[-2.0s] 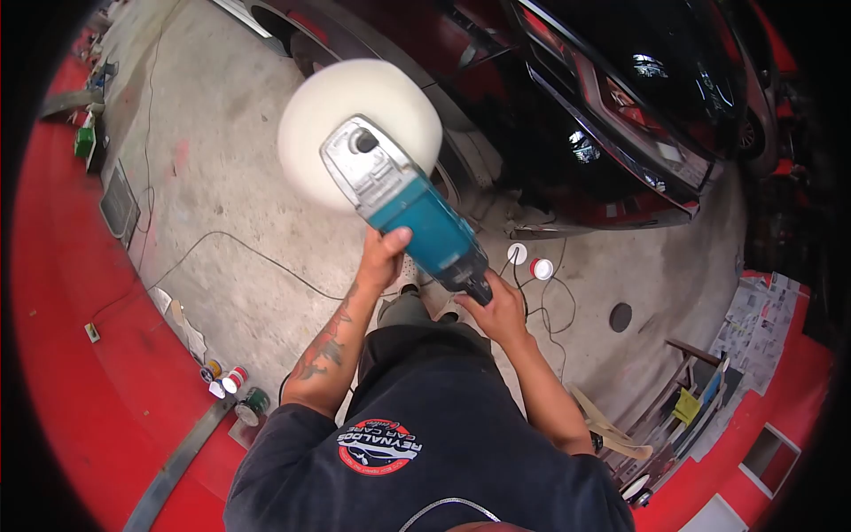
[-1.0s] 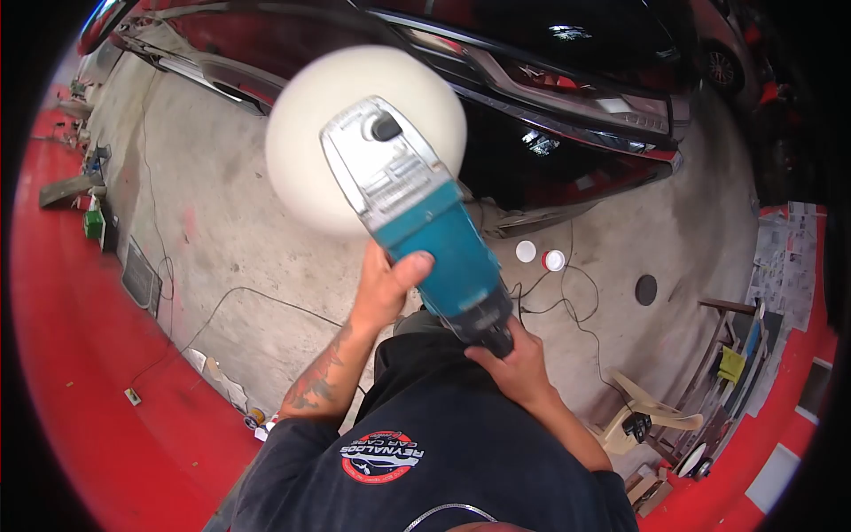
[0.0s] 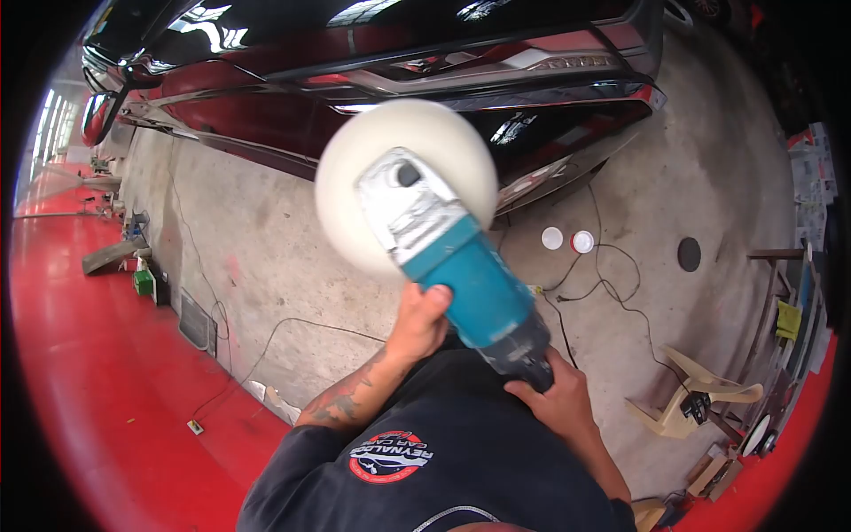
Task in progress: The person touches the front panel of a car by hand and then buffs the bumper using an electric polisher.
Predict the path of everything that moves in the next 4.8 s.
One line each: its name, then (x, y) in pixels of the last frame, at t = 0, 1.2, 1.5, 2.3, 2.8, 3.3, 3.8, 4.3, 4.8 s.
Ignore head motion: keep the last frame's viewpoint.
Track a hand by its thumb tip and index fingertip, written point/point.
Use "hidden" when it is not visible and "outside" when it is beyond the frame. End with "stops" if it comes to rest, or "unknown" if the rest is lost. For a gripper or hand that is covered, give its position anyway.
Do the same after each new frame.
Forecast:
teal electric polisher with white wool pad: (437, 245) (384, 242) (484, 239) (472, 244) (502, 262) (362, 254) (487, 267) (355, 250) (379, 242)
left hand: (438, 286)/(457, 249) (339, 269)/(387, 227) (478, 273)/(501, 244) (458, 265)/(476, 239) (522, 311)/(518, 271) (369, 293)/(383, 259) (508, 324)/(503, 287) (370, 284)/(379, 250) (396, 283)/(403, 251)
right hand: (506, 387)/(535, 347) (464, 381)/(484, 325) (526, 399)/(557, 351) (528, 398)/(551, 347) (538, 384)/(552, 359) (454, 334)/(467, 314) (508, 364)/(521, 345) (435, 318)/(449, 292) (449, 340)/(466, 314)

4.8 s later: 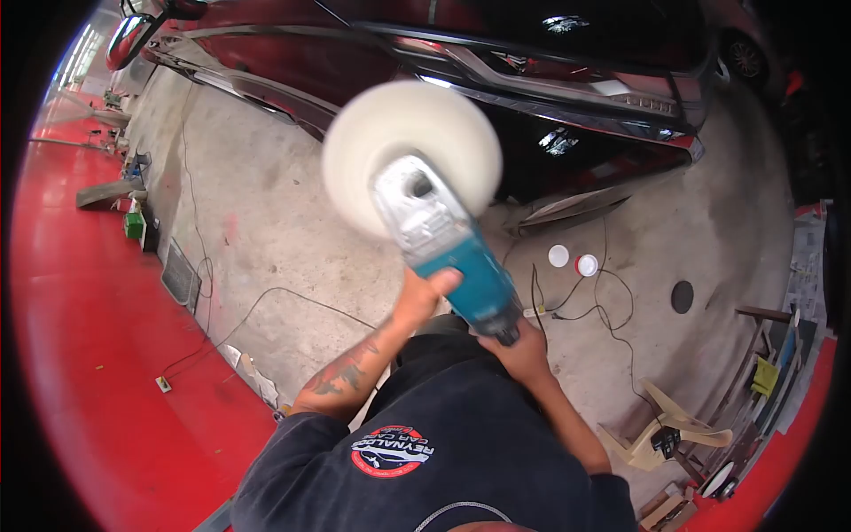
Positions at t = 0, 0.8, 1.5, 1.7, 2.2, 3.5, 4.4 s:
teal electric polisher with white wool pad: (431, 226) (456, 217) (374, 181) (444, 217) (626, 268) (338, 178) (643, 248)
left hand: (453, 273)/(456, 241) (446, 268)/(479, 230) (352, 208)/(400, 186) (439, 261)/(469, 231) (648, 299)/(645, 284) (319, 193)/(359, 166) (656, 278)/(639, 263)
right hand: (480, 339)/(498, 315) (511, 388)/(535, 351) (456, 342)/(480, 298) (505, 381)/(527, 337) (598, 412)/(610, 403) (416, 312)/(442, 260) (605, 377)/(605, 360)

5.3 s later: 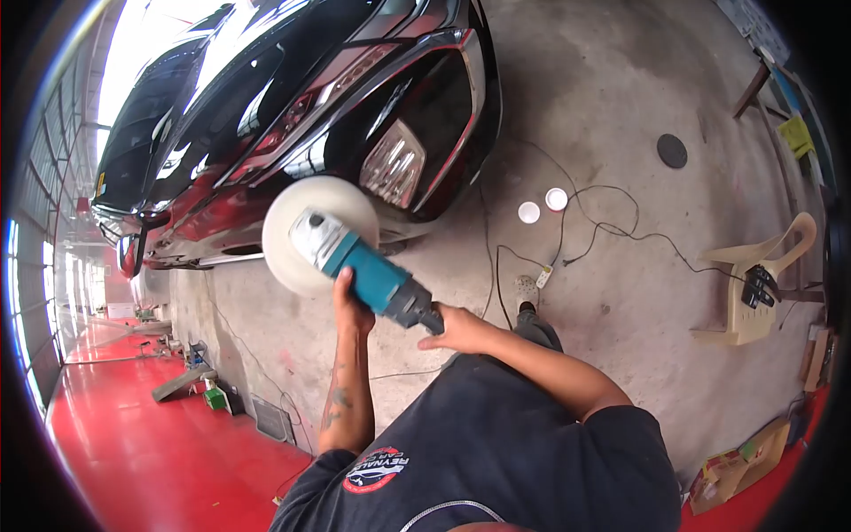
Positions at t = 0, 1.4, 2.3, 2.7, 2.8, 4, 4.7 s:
teal electric polisher with white wool pad: (342, 254) (477, 452) (552, 470) (564, 494) (564, 514) (584, 479) (638, 435)
left hand: (344, 268)/(357, 256) (498, 486)/(496, 432) (571, 506)/(573, 445) outside/(598, 476) outside/(598, 483) (598, 506)/(588, 441) (681, 467)/(619, 399)
right hand: (419, 345)/(425, 313) (562, 471)/(560, 427) (628, 476)/(627, 429) (656, 499)/(668, 451) (669, 480)/(680, 436) (737, 344)/(707, 309) (730, 205)/(686, 195)

